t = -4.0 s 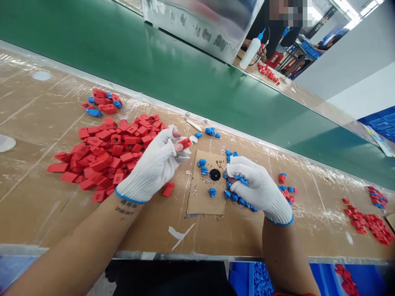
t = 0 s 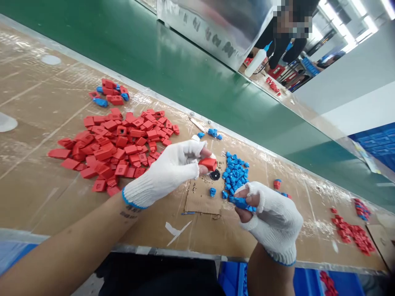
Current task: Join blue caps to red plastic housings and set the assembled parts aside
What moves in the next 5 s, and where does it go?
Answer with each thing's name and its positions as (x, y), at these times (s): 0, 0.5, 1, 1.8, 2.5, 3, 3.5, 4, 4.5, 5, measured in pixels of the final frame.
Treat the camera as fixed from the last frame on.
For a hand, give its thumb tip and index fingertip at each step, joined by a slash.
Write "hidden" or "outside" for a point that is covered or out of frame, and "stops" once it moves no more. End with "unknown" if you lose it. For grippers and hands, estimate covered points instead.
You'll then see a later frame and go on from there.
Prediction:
red plastic housing: (208, 164) (220, 182) (218, 182) (219, 185) (297, 198) hidden hidden hidden hidden hidden
blue plastic cap: (240, 202) (243, 185) (231, 183) (232, 190) (322, 197) hidden hidden hidden hidden hidden
red plastic housing: hidden hidden hidden hidden hidden hidden hidden (190, 156) (199, 162) (197, 153)
left hand: (214, 171)/(210, 159) (221, 191)/(223, 180) (221, 190)/(219, 180) (220, 193)/(209, 182) (191, 138)/(187, 145) unknown
right hand: (236, 205)/(243, 207) (237, 191)/(241, 189) (227, 185)/(234, 190) (233, 197)/(215, 180) (327, 190)/(296, 200) unknown

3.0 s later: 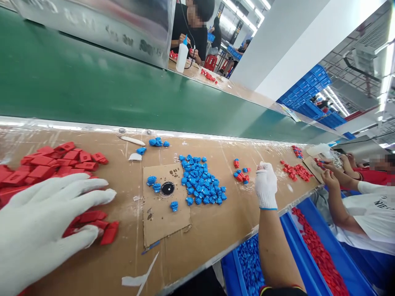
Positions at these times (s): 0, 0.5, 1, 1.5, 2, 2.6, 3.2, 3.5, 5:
red plastic housing: hidden hidden (120, 187) (129, 191) (126, 180) (126, 178) (129, 178) (128, 179) (166, 208)
blue plastic cap: hidden hidden hidden hidden (176, 181) (169, 186) (174, 184) (172, 185) hidden

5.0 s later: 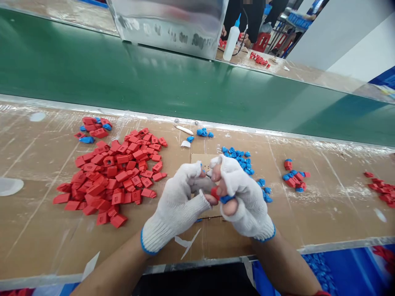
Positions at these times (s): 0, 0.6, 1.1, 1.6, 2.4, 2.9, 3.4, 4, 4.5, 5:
red plastic housing: hidden (159, 175) (173, 176) (154, 150) (161, 161) (170, 162) (164, 159) stops
blue plastic cap: hidden hidden hidden hidden (262, 154) (228, 160) (219, 173) (219, 172) (216, 173) (221, 169)
left hand: (211, 191)/(203, 180) (163, 178)/(170, 169) (171, 173)/(174, 174) (155, 155)/(155, 152) (176, 163)/(169, 156) (184, 167)/(178, 160) (178, 166)/(175, 157) (179, 163)/(175, 163) (175, 162)/(177, 161) (177, 162)/(174, 160)

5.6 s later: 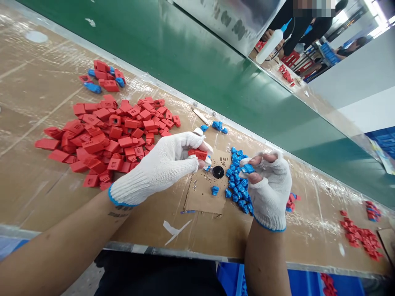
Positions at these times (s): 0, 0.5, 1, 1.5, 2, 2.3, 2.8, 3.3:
red plastic housing: (197, 155) (202, 152) (199, 148) (196, 147) (200, 144) (207, 159) (217, 175) (216, 179)
blue plastic cap: (248, 169) (225, 173) (219, 173) (225, 172) (230, 172) (262, 168) (231, 178) (226, 181)
left hand: (211, 163)/(208, 156) (208, 152)/(200, 155) (203, 152)/(201, 149) (198, 156)/(201, 145) (204, 150)/(202, 140) (214, 170)/(208, 154) (225, 185)/(210, 174) (215, 186)/(208, 182)
right hand: (248, 172)/(261, 158) (229, 176)/(227, 168) (226, 175)/(218, 174) (228, 174)/(224, 163) (232, 176)/(232, 160) (255, 175)/(293, 161) (227, 183)/(244, 175) (226, 185)/(228, 190)

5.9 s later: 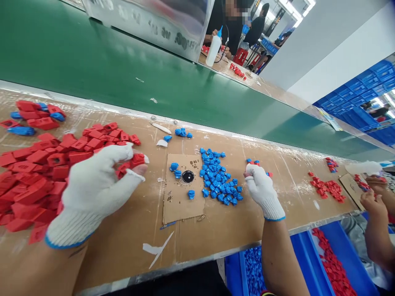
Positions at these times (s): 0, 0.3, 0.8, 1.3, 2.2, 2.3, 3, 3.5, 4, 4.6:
red plastic housing: (137, 160) (154, 168) (151, 161) (154, 186) (132, 155) (135, 152) (133, 152) (139, 156) (149, 165) (173, 186)
blue plastic cap: hidden hidden hidden (220, 170) (191, 174) (190, 175) (188, 176) (193, 174) (202, 166) (187, 182)
left hand: (138, 162)/(133, 160) (155, 168)/(151, 167) (157, 169)/(157, 159) (171, 190)/(162, 192) (140, 150)/(140, 144) (140, 148)/(137, 144) (142, 157)/(131, 148) (146, 156)/(127, 155) (155, 166)/(147, 160) (166, 177)/(172, 187)
right hand: (246, 175)/(245, 176) (231, 176)/(232, 178) (239, 179)/(236, 179) (216, 179)/(218, 184) (196, 175)/(197, 180) (194, 176)/(196, 182) (192, 175)/(192, 179) (196, 173)/(196, 175) (201, 170)/(206, 172) (189, 185)/(191, 193)

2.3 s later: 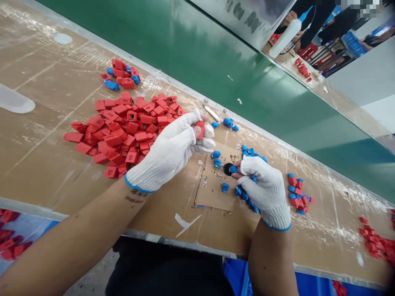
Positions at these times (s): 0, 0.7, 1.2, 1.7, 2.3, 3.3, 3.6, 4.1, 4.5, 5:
red plastic housing: (199, 129) (199, 129) (203, 134) (213, 146) (230, 175) (228, 179) (254, 216) (251, 220) (231, 182) (232, 182)
blue plastic cap: (233, 169) (230, 169) (234, 169) (259, 166) (248, 177) (240, 185) (265, 222) (259, 227) (243, 184) (242, 189)
left hand: (206, 127)/(204, 122) (205, 136)/(200, 124) (209, 136)/(194, 130) (220, 150)/(211, 141) (232, 165)/(224, 176) (237, 177)/(227, 185) (234, 213)/(236, 218) (234, 222)/(239, 224) (226, 187)/(236, 184) (216, 176)/(226, 174)
right hand: (238, 171)/(239, 178) (234, 170)/(234, 174) (238, 170)/(238, 171) (255, 169)/(266, 174) (248, 181)/(252, 191) (285, 209)/(263, 171) (392, 261)/(253, 183) (361, 231)/(235, 198) (270, 196)/(263, 173) (248, 187)/(255, 195)

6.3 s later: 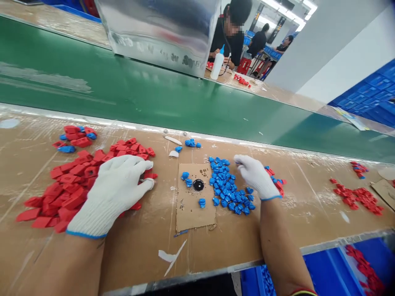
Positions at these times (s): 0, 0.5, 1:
blue plastic cap: hidden (221, 175) (198, 185)
left hand: (148, 172)/(149, 169) (149, 176)/(153, 173) (152, 175)/(155, 178)
right hand: (241, 166)/(233, 162) (220, 178)/(217, 174) (209, 181)/(201, 189)

